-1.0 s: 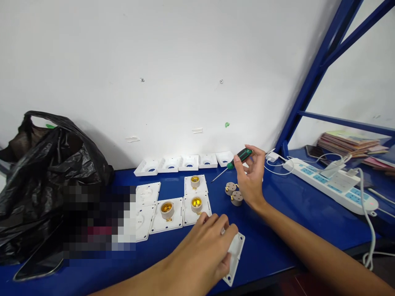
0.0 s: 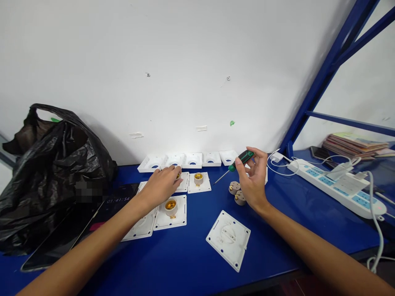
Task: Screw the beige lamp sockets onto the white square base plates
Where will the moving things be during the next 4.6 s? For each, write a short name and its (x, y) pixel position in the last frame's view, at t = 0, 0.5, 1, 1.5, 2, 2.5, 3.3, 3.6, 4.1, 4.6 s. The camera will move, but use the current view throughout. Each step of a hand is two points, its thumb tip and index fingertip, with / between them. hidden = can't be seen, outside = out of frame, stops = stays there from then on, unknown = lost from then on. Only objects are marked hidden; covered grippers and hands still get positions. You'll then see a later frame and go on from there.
green-handled screwdriver: (238, 164) (235, 166) (230, 169) (223, 176) (230, 170) (231, 171) (243, 166) (243, 165) (247, 160) (246, 161)
empty white square base plate: (228, 239) (228, 239) (223, 239) (214, 226) (210, 217) (209, 214) stops
left hand: (181, 178)/(181, 179) (195, 195)/(196, 192) (225, 265)/(226, 244) (219, 247)/(217, 230) (214, 234)/(213, 221) (209, 228)/(212, 218) (211, 233)/(214, 221) (218, 232)/(216, 219) (246, 209)/(247, 206) (240, 206)/(245, 204)
right hand: (237, 159)/(246, 150) (235, 161)/(245, 152) (228, 167)/(236, 156) (222, 176)/(228, 164) (229, 171)/(234, 157) (229, 168)/(230, 153) (239, 161)/(240, 148) (240, 160)/(242, 147) (244, 155)/(249, 144) (243, 156)/(247, 145)

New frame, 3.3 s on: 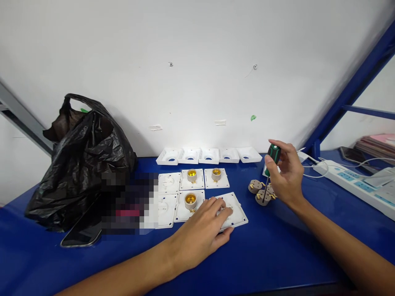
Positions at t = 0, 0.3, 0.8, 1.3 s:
green-handled screwdriver: (270, 164) (271, 162) (275, 157) (275, 158)
left hand: (231, 230)/(235, 218) (239, 230)/(237, 217) (269, 209)/(269, 206) (261, 205)/(265, 204)
right hand: (265, 157)/(267, 143) (266, 156)/(269, 142) (272, 152)/(279, 139) (271, 153)/(278, 140)

